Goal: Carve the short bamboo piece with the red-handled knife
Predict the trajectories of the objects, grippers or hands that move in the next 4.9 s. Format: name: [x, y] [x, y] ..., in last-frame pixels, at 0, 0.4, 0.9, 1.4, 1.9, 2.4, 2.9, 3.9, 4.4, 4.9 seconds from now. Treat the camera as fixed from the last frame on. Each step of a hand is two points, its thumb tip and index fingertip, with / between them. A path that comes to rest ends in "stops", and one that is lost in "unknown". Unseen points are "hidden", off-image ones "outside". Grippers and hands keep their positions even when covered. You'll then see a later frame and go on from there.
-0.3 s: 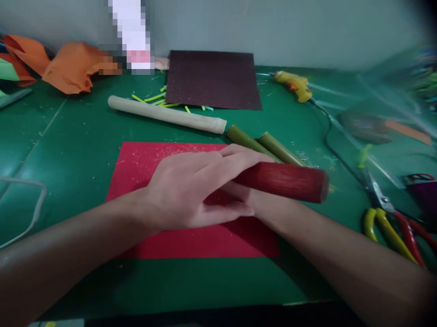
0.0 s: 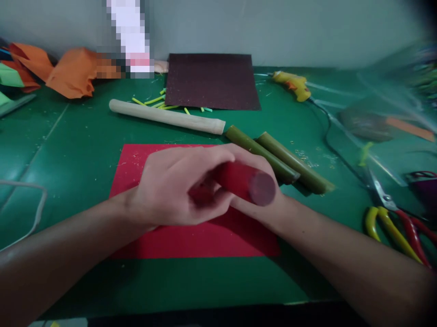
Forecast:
red-handled carving knife: [232, 179] [159, 126] [169, 129] [167, 136] [181, 140] [182, 136] [184, 138] [181, 135] [186, 133] [179, 133]
short green bamboo piece with carved marks: hidden [199, 175] [199, 177] [200, 180] [206, 183] [204, 182] [206, 181] [203, 182] stops
left hand: [225, 184]/[235, 165] [175, 137]/[176, 125] [198, 133]/[180, 136] [193, 137]/[189, 152] [206, 155]/[196, 164] [207, 151]/[196, 166] [207, 155]/[196, 168] [212, 149]/[197, 167] [212, 150]/[199, 165] [212, 151]/[200, 164]
right hand: [205, 180]/[206, 166] [213, 165]/[214, 163] [201, 182]/[205, 174] [200, 188]/[202, 180] [199, 189]/[199, 179] [199, 188]/[197, 179] stops

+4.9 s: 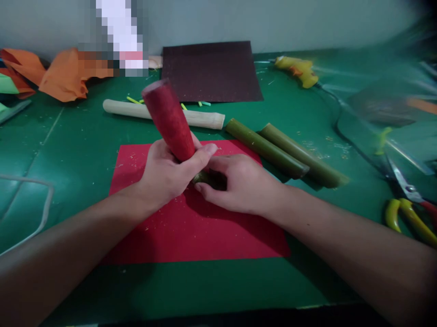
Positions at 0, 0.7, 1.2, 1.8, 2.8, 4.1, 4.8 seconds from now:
red-handled carving knife: [174, 130] [178, 133] [175, 133] [169, 128] [188, 134] [173, 127] [176, 126]
left hand: [210, 148]/[199, 162] [210, 153]/[199, 168] [213, 154]/[202, 167] [211, 151]/[199, 164] [218, 155]/[201, 170] [211, 150]/[202, 162] [211, 151]/[200, 165]

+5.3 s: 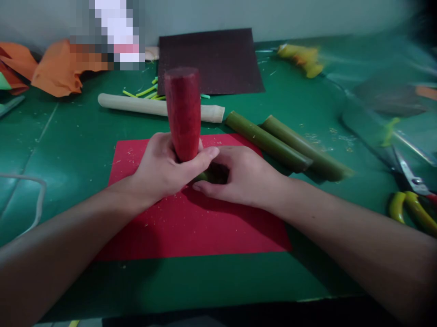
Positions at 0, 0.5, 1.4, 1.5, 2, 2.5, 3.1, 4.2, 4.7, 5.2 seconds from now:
red-handled carving knife: [185, 123] [171, 118] [173, 120] [177, 121] [167, 120] [176, 121] [176, 125] [180, 128] [168, 123] [174, 117]
right hand: [198, 183]/[203, 175] [196, 183]/[202, 173] [197, 180]/[201, 170] [197, 180]/[201, 170] [198, 179]/[201, 169] [198, 181]/[202, 173] [197, 182]/[202, 173] [196, 182]/[200, 172] [197, 181]/[199, 170] [197, 183]/[199, 167]

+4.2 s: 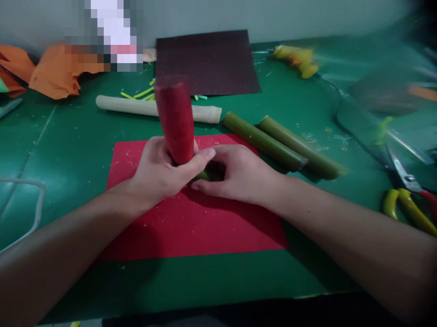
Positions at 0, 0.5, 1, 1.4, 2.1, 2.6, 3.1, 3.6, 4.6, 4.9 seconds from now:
red-handled carving knife: [178, 129] [165, 124] [172, 118] [168, 119] [169, 120] [169, 120] [185, 126] [168, 120] [173, 118] [167, 118]

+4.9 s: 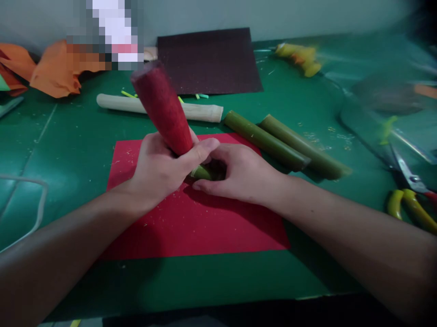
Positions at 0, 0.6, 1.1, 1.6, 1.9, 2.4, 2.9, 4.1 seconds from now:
red-handled carving knife: [168, 116] [177, 116] [153, 130] [136, 104] [121, 100] [115, 112] [115, 109] [152, 109]
short green bamboo piece with carved marks: [200, 172] [202, 173] [199, 174] [193, 173] [186, 181] [200, 194] [208, 171] [194, 180]
left hand: [214, 139]/[199, 159] [217, 141]/[200, 161] [207, 157]/[196, 165] [174, 118]/[181, 159] [166, 106]/[174, 148] [154, 108]/[173, 150] [156, 107]/[170, 144] [193, 125]/[181, 154]
right hand: [195, 182]/[197, 167] [195, 182]/[198, 168] [195, 186]/[204, 176] [196, 186]/[201, 174] [211, 178]/[192, 166] [211, 182]/[189, 179] [196, 227]/[206, 228] [196, 188]/[202, 176]

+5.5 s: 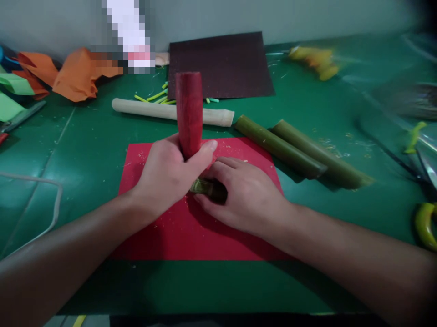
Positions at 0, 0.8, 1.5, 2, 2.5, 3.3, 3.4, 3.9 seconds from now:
red-handled carving knife: [190, 123] [183, 124] [180, 123] stops

